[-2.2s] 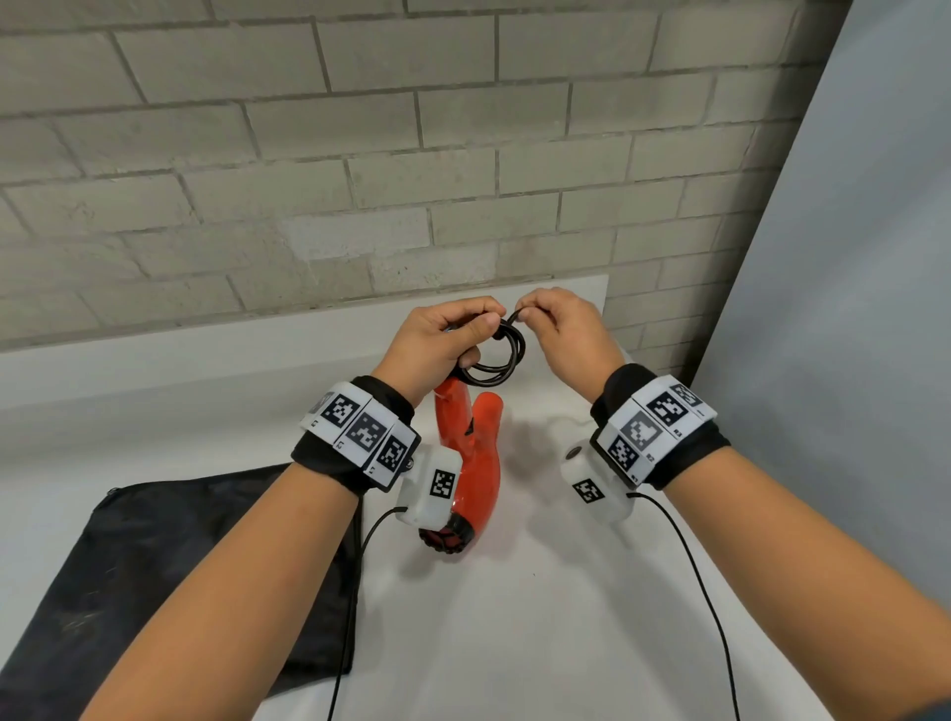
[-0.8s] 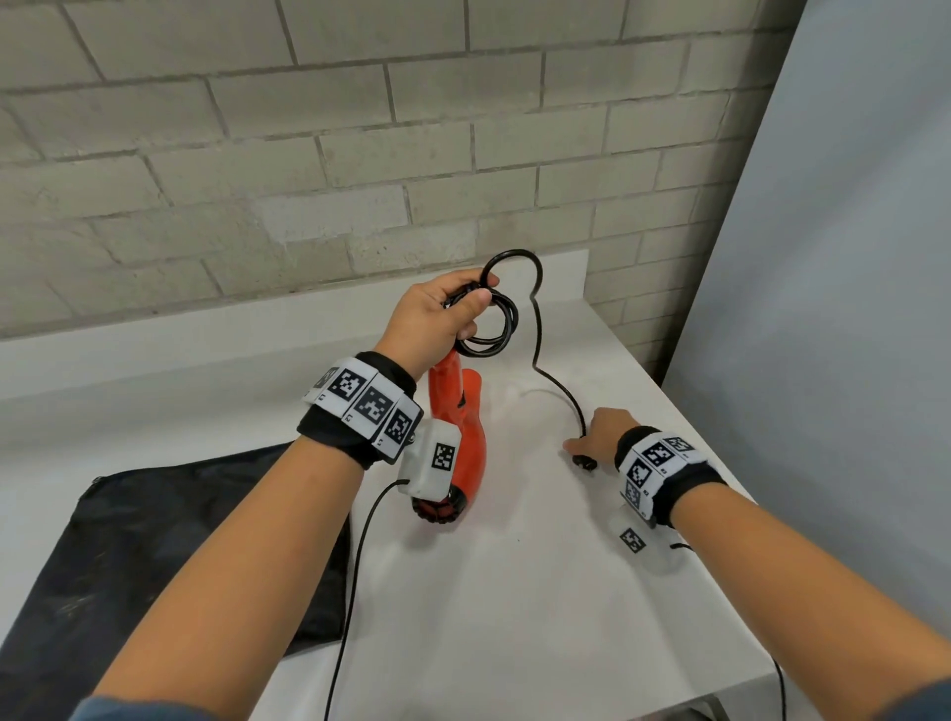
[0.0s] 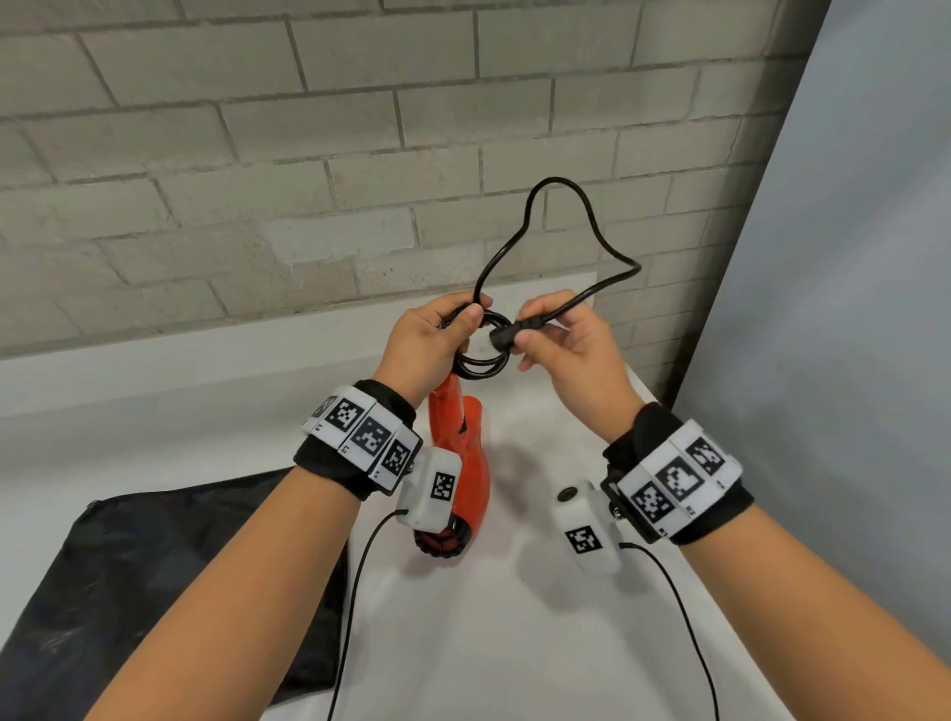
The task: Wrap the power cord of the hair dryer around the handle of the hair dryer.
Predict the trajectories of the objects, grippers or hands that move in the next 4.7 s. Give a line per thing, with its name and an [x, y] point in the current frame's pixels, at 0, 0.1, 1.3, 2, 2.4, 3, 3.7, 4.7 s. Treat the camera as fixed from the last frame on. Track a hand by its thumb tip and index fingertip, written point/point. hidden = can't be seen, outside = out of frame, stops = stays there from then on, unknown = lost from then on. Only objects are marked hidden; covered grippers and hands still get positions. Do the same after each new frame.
left hand: [477, 305]/[489, 296] [484, 307]/[496, 299] [478, 303]/[493, 276] [457, 304]/[477, 311] [480, 316]/[495, 314] [493, 336]/[519, 314] [490, 321]/[508, 315] [491, 304]/[509, 300]
right hand: [512, 334]/[525, 315] [496, 342]/[505, 330] [473, 386]/[457, 373] [483, 396]/[460, 383] [527, 304]/[516, 320] [507, 285]/[496, 304] [599, 454]/[595, 446] [511, 318]/[530, 317]

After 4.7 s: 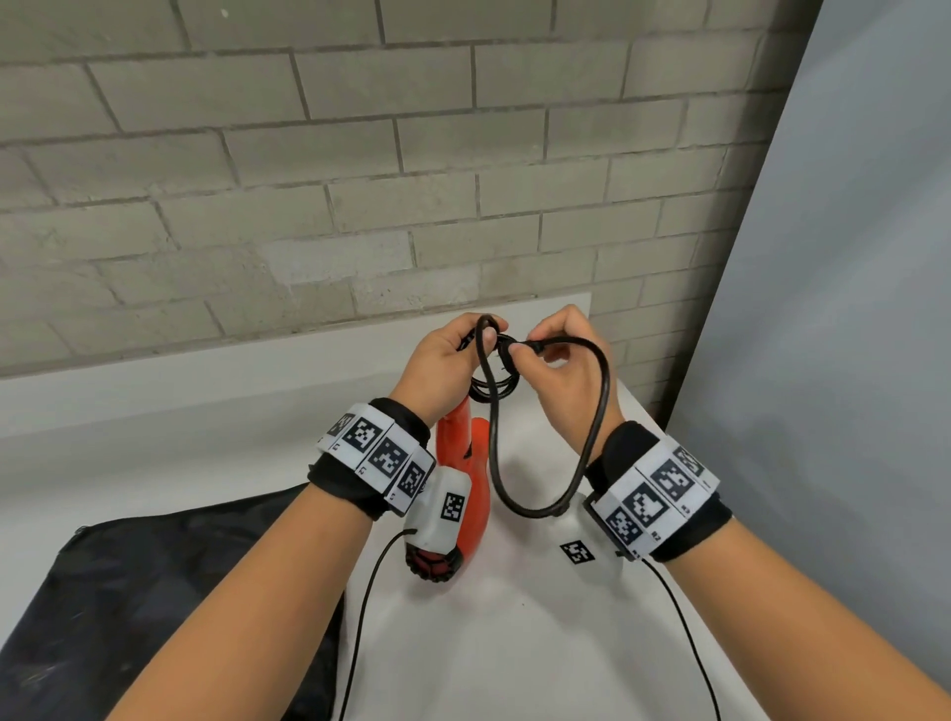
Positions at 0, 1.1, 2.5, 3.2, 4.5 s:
left hand: [490, 327]/[508, 323] [503, 339]/[517, 334] [477, 328]/[498, 336] [507, 344]/[525, 327] [505, 331]/[516, 329]
right hand: [510, 342]/[530, 340] [505, 353]/[514, 330] [552, 446]/[530, 413] [541, 293]/[528, 302] [586, 334]/[593, 328]

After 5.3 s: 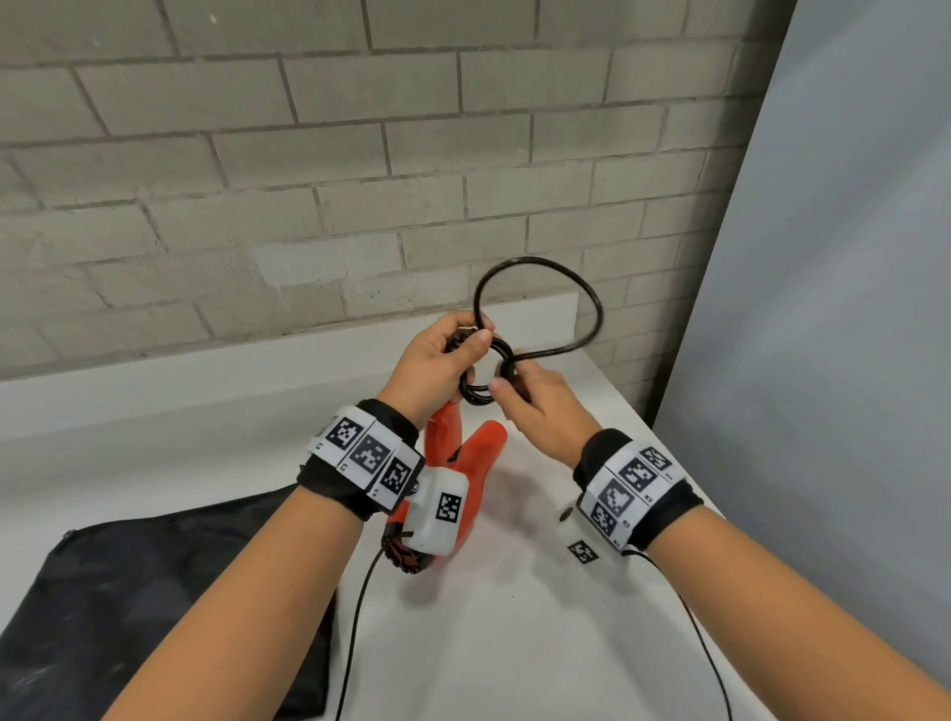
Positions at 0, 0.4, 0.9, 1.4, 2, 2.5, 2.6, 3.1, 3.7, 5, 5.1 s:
left hand: [488, 331]/[498, 328] [472, 319]/[493, 311] [479, 327]/[495, 339] [498, 354]/[501, 346] [508, 364]/[530, 336] [483, 333]/[495, 328] [477, 330]/[489, 327] [480, 324]/[494, 327] [469, 316]/[486, 322] [495, 332]/[516, 338] [496, 333]/[517, 338]
right hand: [490, 376]/[499, 389] [575, 475]/[578, 475] [510, 395]/[495, 410] [540, 335]/[535, 353] [528, 299]/[520, 318] [573, 420]/[575, 434] [578, 450]/[583, 465] [569, 326]/[571, 323] [500, 352]/[502, 357] [522, 424]/[507, 399] [497, 403]/[471, 390]

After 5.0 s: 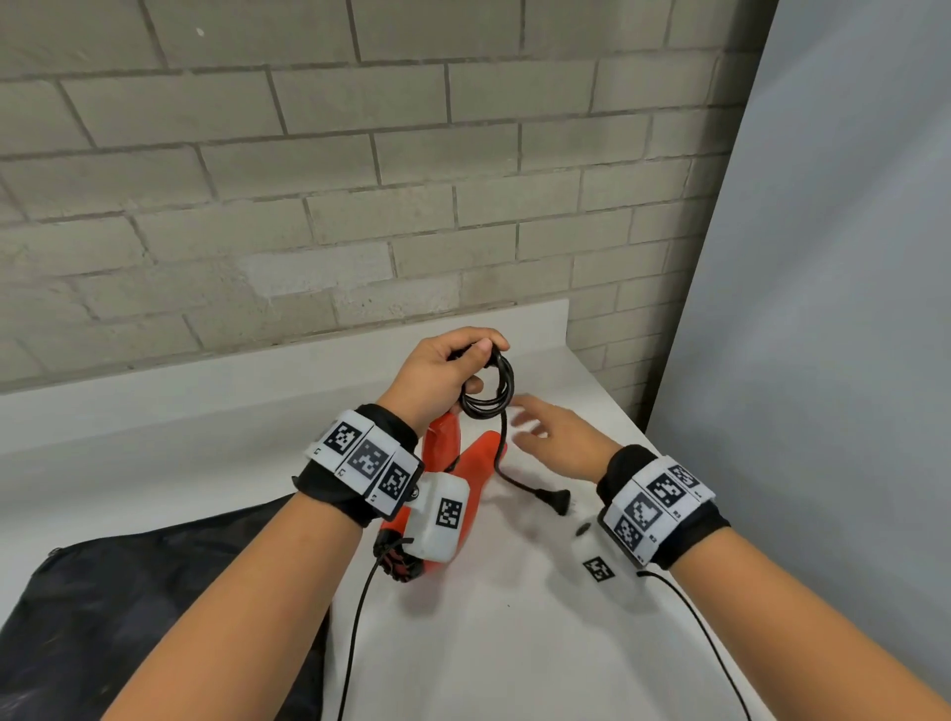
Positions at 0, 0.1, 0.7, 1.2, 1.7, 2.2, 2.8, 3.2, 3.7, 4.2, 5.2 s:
left hand: [486, 339]/[507, 345] [487, 341]/[507, 345] [499, 354]/[501, 348] [509, 366]/[522, 349] [467, 334]/[478, 326] [464, 326]/[480, 329] [485, 336]/[496, 332] [478, 335]/[495, 329] [478, 330]/[493, 340] [503, 352]/[502, 341] [503, 362]/[519, 352]
right hand: [515, 431]/[500, 406] [490, 411]/[463, 398] [535, 318]/[522, 326] [519, 315]/[504, 321] [575, 441]/[573, 452] [527, 332]/[525, 330] [495, 365]/[494, 346] [485, 378]/[480, 375] [524, 440]/[506, 433] [561, 307]/[546, 318] [537, 305]/[526, 317]

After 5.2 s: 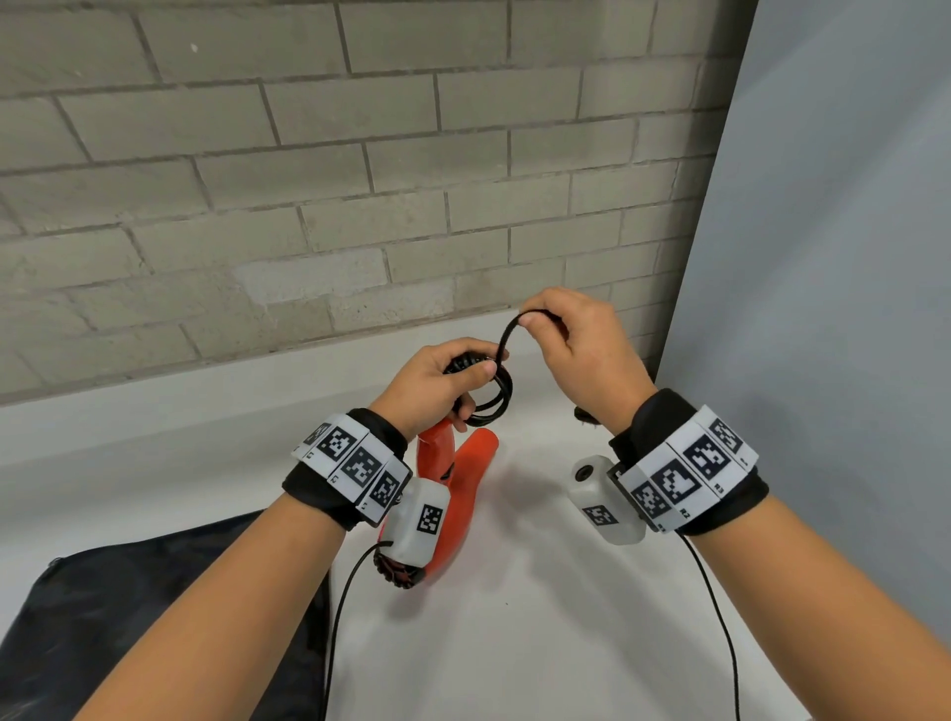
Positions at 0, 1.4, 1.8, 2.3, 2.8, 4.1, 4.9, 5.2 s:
left hand: [495, 363]/[510, 352] [487, 341]/[506, 332] [466, 336]/[483, 336] [473, 361]/[474, 343] [477, 361]/[481, 340] [467, 327]/[480, 322] [477, 339]/[503, 334] [489, 342]/[497, 343]
right hand: [526, 306]/[516, 318] [495, 368]/[494, 343] [522, 418]/[517, 442] [534, 343]/[526, 353] [519, 301]/[511, 311] [502, 351]/[509, 344] [474, 391]/[472, 372] [512, 373]/[503, 382]

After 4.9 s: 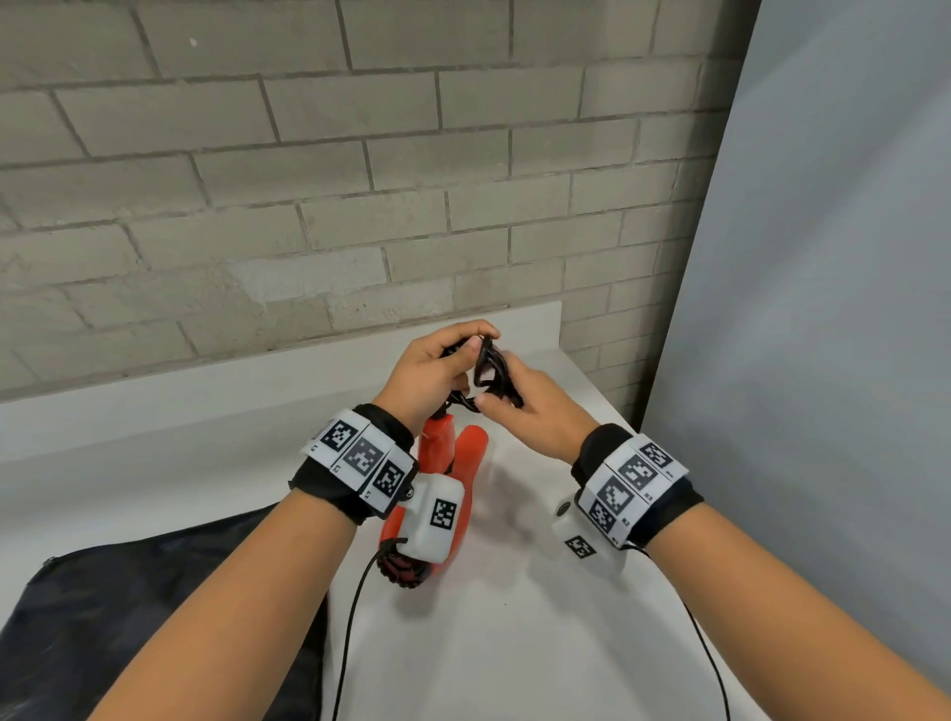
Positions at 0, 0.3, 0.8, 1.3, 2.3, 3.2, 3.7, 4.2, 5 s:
red hair dryer with black power cord: [447, 488] [448, 487] [448, 490] [446, 490] [446, 491] [453, 487] [457, 491] [450, 492] [456, 505]
left hand: [478, 339]/[505, 334] [490, 342]/[499, 343] [507, 361]/[507, 343] [487, 345]/[496, 331] [458, 328]/[493, 327] [522, 365]/[529, 345] [516, 379]/[521, 346] [517, 357]/[520, 344] [536, 388]/[538, 396]
right hand: [475, 391]/[473, 372] [512, 373]/[503, 382] [557, 307]/[544, 303] [543, 337]/[530, 335] [474, 366]/[496, 361] [501, 382]/[511, 338] [507, 393]/[499, 400] [529, 362]/[520, 356] [495, 502]/[479, 470]

